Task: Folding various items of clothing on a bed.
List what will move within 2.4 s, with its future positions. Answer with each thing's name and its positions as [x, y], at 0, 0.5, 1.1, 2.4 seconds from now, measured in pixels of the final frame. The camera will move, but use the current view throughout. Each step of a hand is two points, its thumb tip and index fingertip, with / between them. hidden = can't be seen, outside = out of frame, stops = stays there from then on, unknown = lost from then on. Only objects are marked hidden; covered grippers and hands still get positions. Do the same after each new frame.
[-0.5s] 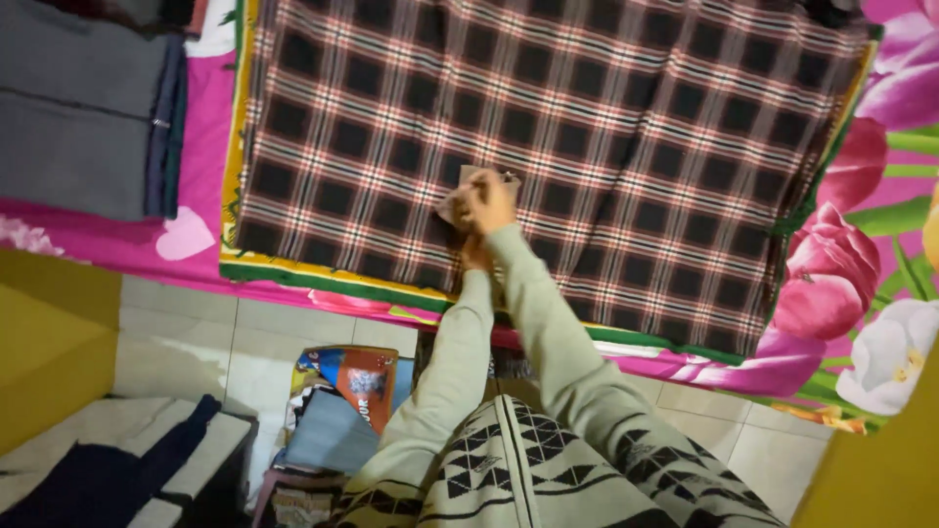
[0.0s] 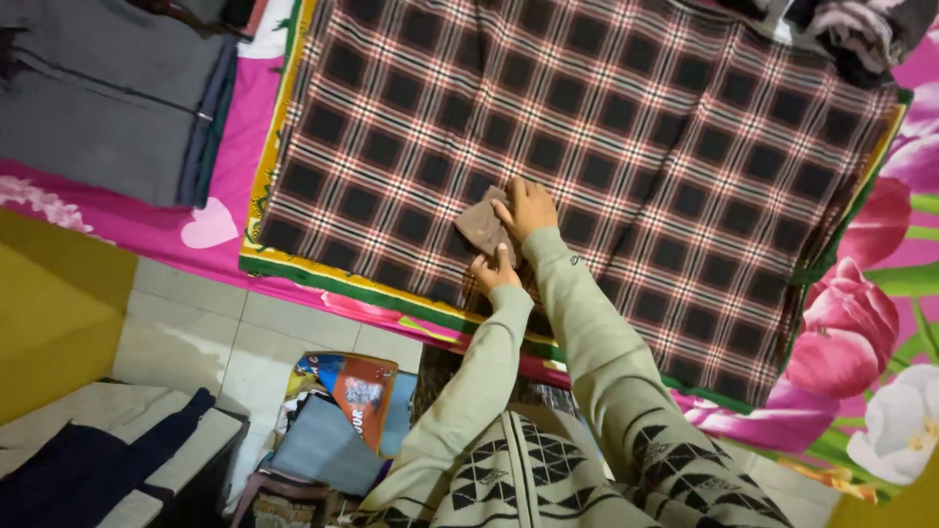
small folded brown cloth: [486, 224] [510, 299] [440, 241] outside
left hand: [502, 241]/[487, 251] [501, 304]/[500, 278] [418, 249]/[410, 216] outside
right hand: [493, 202]/[510, 191] [539, 303]/[529, 289] [462, 274]/[467, 234] outside

